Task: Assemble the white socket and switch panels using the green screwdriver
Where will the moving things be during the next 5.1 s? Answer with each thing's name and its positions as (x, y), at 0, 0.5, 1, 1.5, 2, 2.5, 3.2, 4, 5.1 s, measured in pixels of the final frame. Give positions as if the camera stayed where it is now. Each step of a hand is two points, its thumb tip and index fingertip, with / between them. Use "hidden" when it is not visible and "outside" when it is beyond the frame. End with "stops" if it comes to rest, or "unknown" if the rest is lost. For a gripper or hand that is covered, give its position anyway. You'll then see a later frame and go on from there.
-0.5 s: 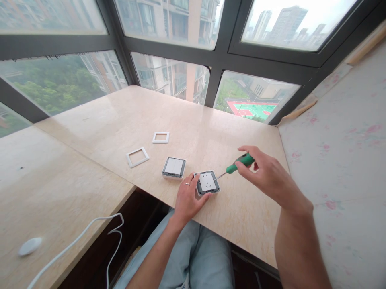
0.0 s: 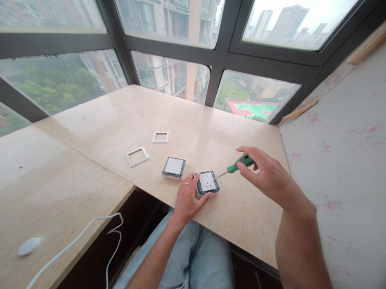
green screwdriver: (237, 165) (236, 165) (236, 166) (227, 165) (214, 166) (213, 171) (212, 169) (218, 170) (212, 172)
right hand: (237, 162)/(237, 154) (236, 166)/(234, 154) (236, 165)/(236, 151) (227, 163)/(232, 145) (215, 165)/(216, 150) (215, 174)/(212, 163) (217, 170)/(210, 159) (223, 169)/(217, 155) (213, 173)/(207, 155)

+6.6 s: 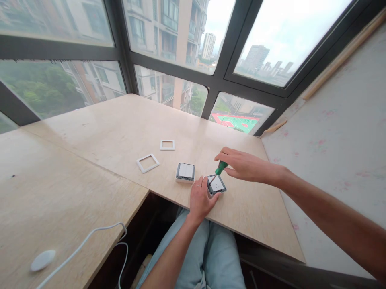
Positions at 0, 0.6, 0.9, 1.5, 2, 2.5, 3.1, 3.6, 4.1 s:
green screwdriver: (220, 169) (223, 171) (222, 168) (222, 169) (225, 171) (225, 172) (234, 165) (259, 190) (256, 191)
white socket panel: (216, 185) (216, 184) (216, 184) (216, 184) (216, 185) (216, 184) (216, 184) (214, 179) (213, 175)
left hand: (217, 192)/(208, 177) (218, 192)/(207, 176) (218, 192)/(206, 175) (217, 191)/(206, 174) (218, 191)/(207, 175) (217, 191)/(207, 175) (217, 192)/(206, 175) (214, 187)/(213, 174) (218, 180)/(212, 169)
right hand: (224, 167)/(217, 163) (222, 172)/(219, 156) (226, 171)/(217, 162) (221, 172)/(220, 157) (225, 175)/(213, 156) (227, 175)/(214, 164) (232, 159)/(238, 163) (263, 191)/(261, 190) (258, 195)/(258, 194)

